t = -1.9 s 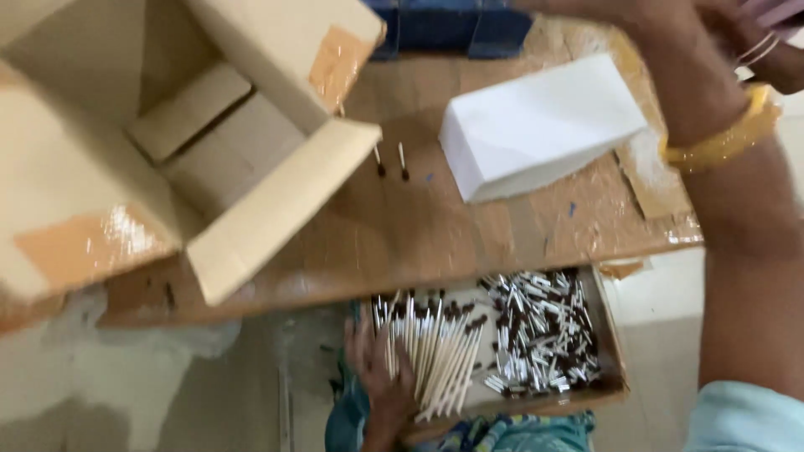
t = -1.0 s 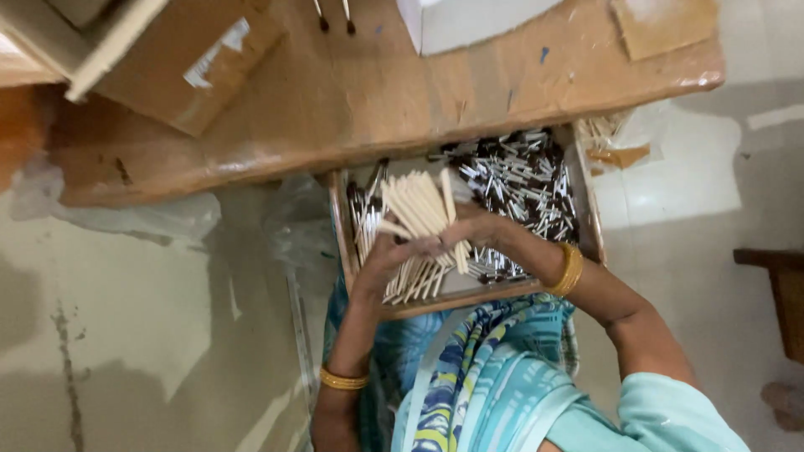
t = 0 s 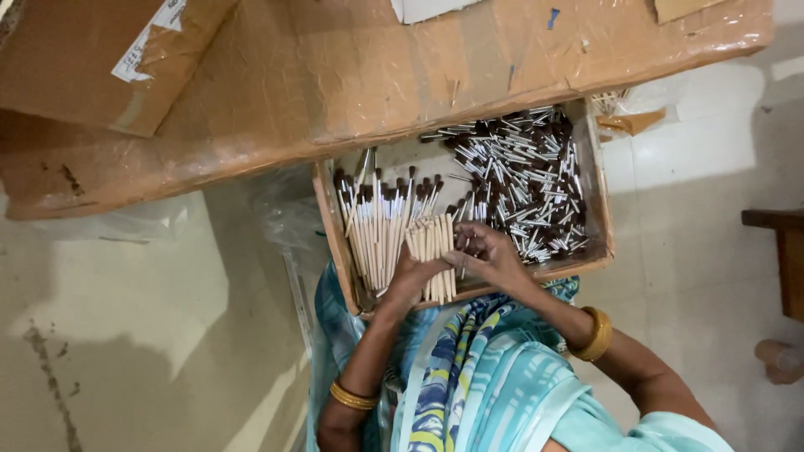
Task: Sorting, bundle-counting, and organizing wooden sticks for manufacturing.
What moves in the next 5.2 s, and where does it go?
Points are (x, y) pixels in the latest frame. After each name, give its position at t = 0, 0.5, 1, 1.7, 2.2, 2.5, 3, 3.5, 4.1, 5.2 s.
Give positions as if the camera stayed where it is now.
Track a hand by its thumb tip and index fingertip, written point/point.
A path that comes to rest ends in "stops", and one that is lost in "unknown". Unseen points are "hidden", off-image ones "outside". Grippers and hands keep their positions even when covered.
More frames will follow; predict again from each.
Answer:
right hand: (453, 253)/(452, 231) (455, 247)/(452, 236) (457, 245)/(456, 248) (463, 236)/(460, 238) (470, 222)/(464, 230) (464, 280)/(448, 262) (473, 278)/(449, 260) (456, 237)/(453, 234) (460, 281)/(444, 263) (477, 281)/(452, 263)

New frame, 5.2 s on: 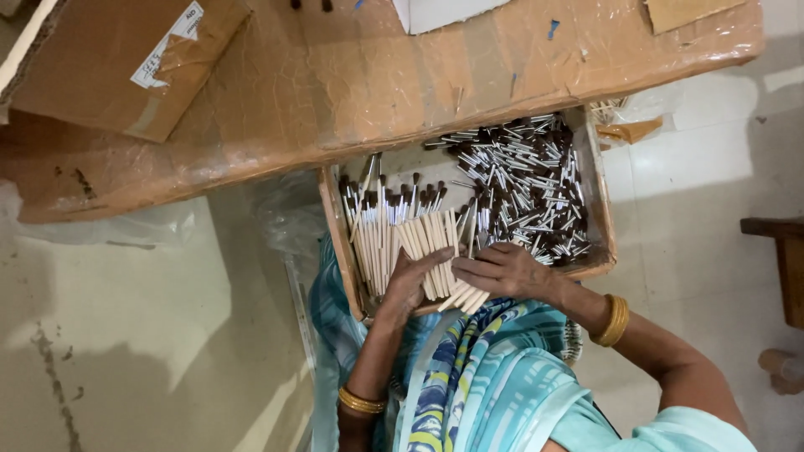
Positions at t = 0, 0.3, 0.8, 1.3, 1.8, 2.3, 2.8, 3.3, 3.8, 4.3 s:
bundle of wooden sticks: (436, 256) (445, 251) (443, 255) (449, 260) (458, 252) (444, 264) (449, 261) (456, 256) stops
left hand: (446, 254)/(444, 239) (453, 257)/(449, 235) (447, 252)/(446, 237) (445, 258)/(446, 241) (455, 262)/(449, 241) (443, 270)/(449, 250) (447, 271)/(447, 233) (444, 274)/(447, 239) (444, 269)/(446, 251) (444, 263)/(452, 232)
right hand: (481, 287)/(456, 269) (467, 243)/(470, 237) (478, 297)/(453, 267) (481, 272)/(459, 263) (463, 249)/(465, 234) (469, 280)/(458, 260) (467, 263)/(463, 251) (467, 259)/(463, 244) (457, 254)/(455, 244) (470, 259)/(467, 239)

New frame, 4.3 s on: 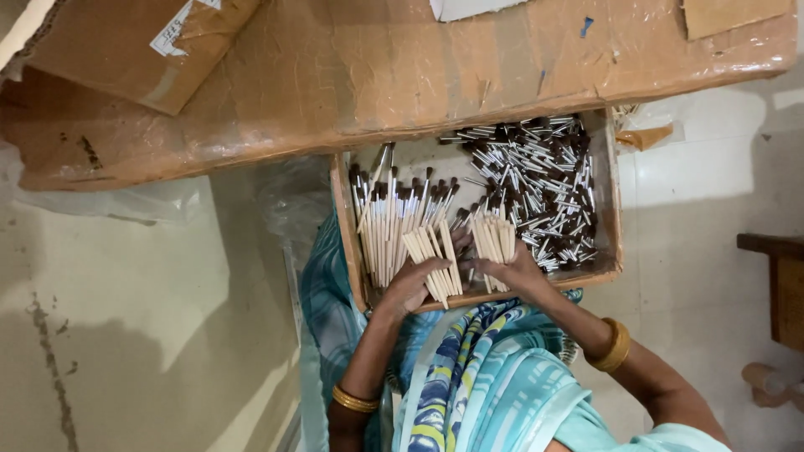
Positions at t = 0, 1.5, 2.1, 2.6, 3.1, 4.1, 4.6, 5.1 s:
bundle of wooden sticks: (462, 255) (408, 204) (472, 148) (457, 154) (423, 228) (466, 207) (449, 228) (445, 236)
roll of brown packing tape: hidden hidden (126, 74) (308, 147) (339, 161) outside stops
left hand: (451, 263)/(460, 233) outside (209, 165)/(213, 159) (345, 188)/(334, 175) (312, 181)/(306, 161) (376, 185)/(381, 175) (424, 235)/(429, 213) (431, 245)/(433, 224)
right hand: (477, 260)/(474, 241) (404, 199)/(401, 177) (412, 174)/(415, 149) (399, 167)/(401, 146) (406, 191)/(413, 169) (450, 225)/(457, 199) (457, 235)/(460, 218) (441, 231)/(447, 215)

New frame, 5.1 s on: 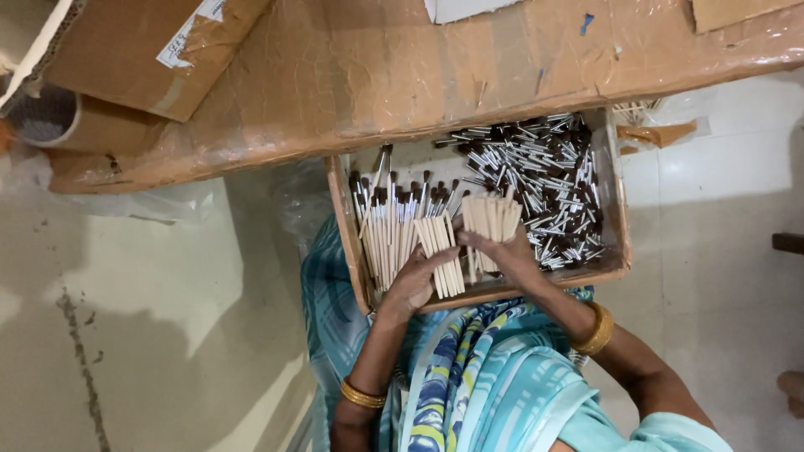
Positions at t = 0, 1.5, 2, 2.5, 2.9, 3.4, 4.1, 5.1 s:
bundle of wooden sticks: (467, 244) (459, 286) (496, 128) (451, 81) (447, 78) (488, 191) (691, 38) outside
white box cover: (467, 9) (467, 9) (467, 9) (467, 9) (467, 9) (467, 9) outside outside
left hand: (454, 253)/(455, 232) (451, 246)/(472, 222) (429, 167)/(401, 86) (501, 119)/(479, 4) (494, 81)/outside (519, 191)/(550, 136) (493, 15)/outside (343, 11)/outside
right hand: (463, 239)/(469, 222) (458, 279)/(448, 254) (444, 152)/(439, 124) (461, 122)/(416, 50) (426, 126)/(418, 70) (455, 272)/(456, 283) outside/(681, 2) outside

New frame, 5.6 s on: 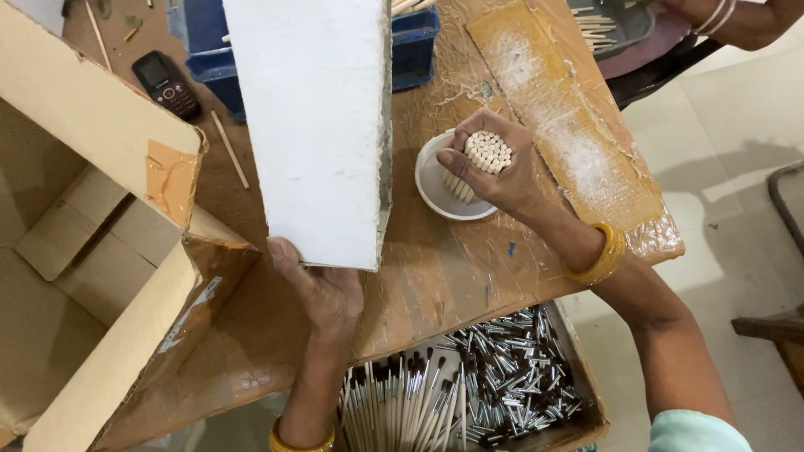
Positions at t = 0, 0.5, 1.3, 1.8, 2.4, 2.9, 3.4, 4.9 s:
bundle of wooden sticks: (479, 161) (528, 124) (582, 53) (586, 60) (475, 373) (402, 400) (411, 411) (398, 400)
white box cover: (317, 126) (357, 122) (449, 164) (440, 160) (427, 205) stops
left hand: (274, 251)/(286, 219) (292, 235)/(296, 202) (432, 255)/(379, 191) (443, 251)/(385, 195) (453, 374)/(474, 375) (421, 397)/(426, 388) (435, 422)/(422, 400) (416, 405)/(402, 388)
right hand: (443, 154)/(460, 147) (536, 75)/(537, 92) (562, 31)/(574, 29) (583, 31)/(598, 34) (475, 433)/(482, 423) (461, 427)/(442, 448) (435, 304)/(435, 301) (440, 325)/(431, 312)

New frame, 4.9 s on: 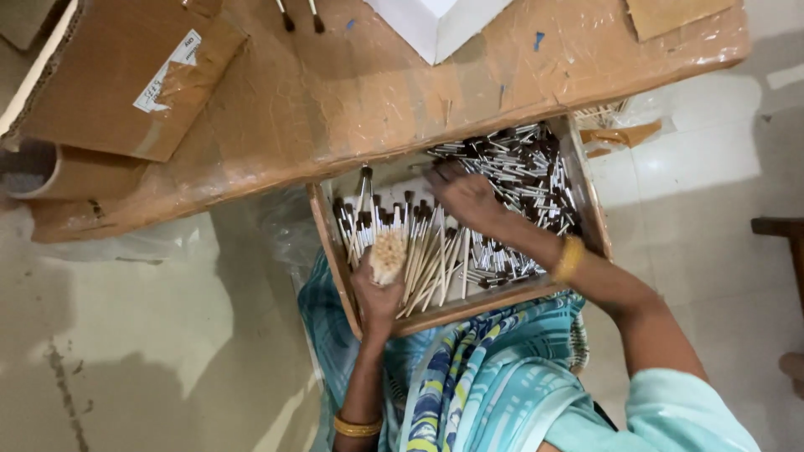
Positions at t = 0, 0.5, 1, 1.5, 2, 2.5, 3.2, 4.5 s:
bundle of wooden sticks: (387, 257) (384, 263) (428, 272) (381, 287) (391, 265) (406, 265) (373, 277) (375, 281)
brush tip with metal ferrule: hidden (429, 203) (442, 220) hidden hidden hidden hidden hidden
brush tip with metal ferrule: hidden hidden hidden hidden (451, 208) (454, 227) hidden hidden
left hand: (404, 263)/(392, 246) (407, 263)/(405, 249) (436, 271)/(417, 250) (405, 297)/(395, 285) (417, 269)/(411, 255) (436, 272)/(428, 251) (397, 288)/(391, 280) (402, 289)/(396, 282)
right hand: (437, 191)/(429, 178) (437, 187)/(429, 191) (449, 206)/(446, 212) (456, 188)/(448, 177) (458, 197)/(451, 201) (456, 216)/(454, 219) (436, 166)/(433, 153) (444, 173)/(434, 163)

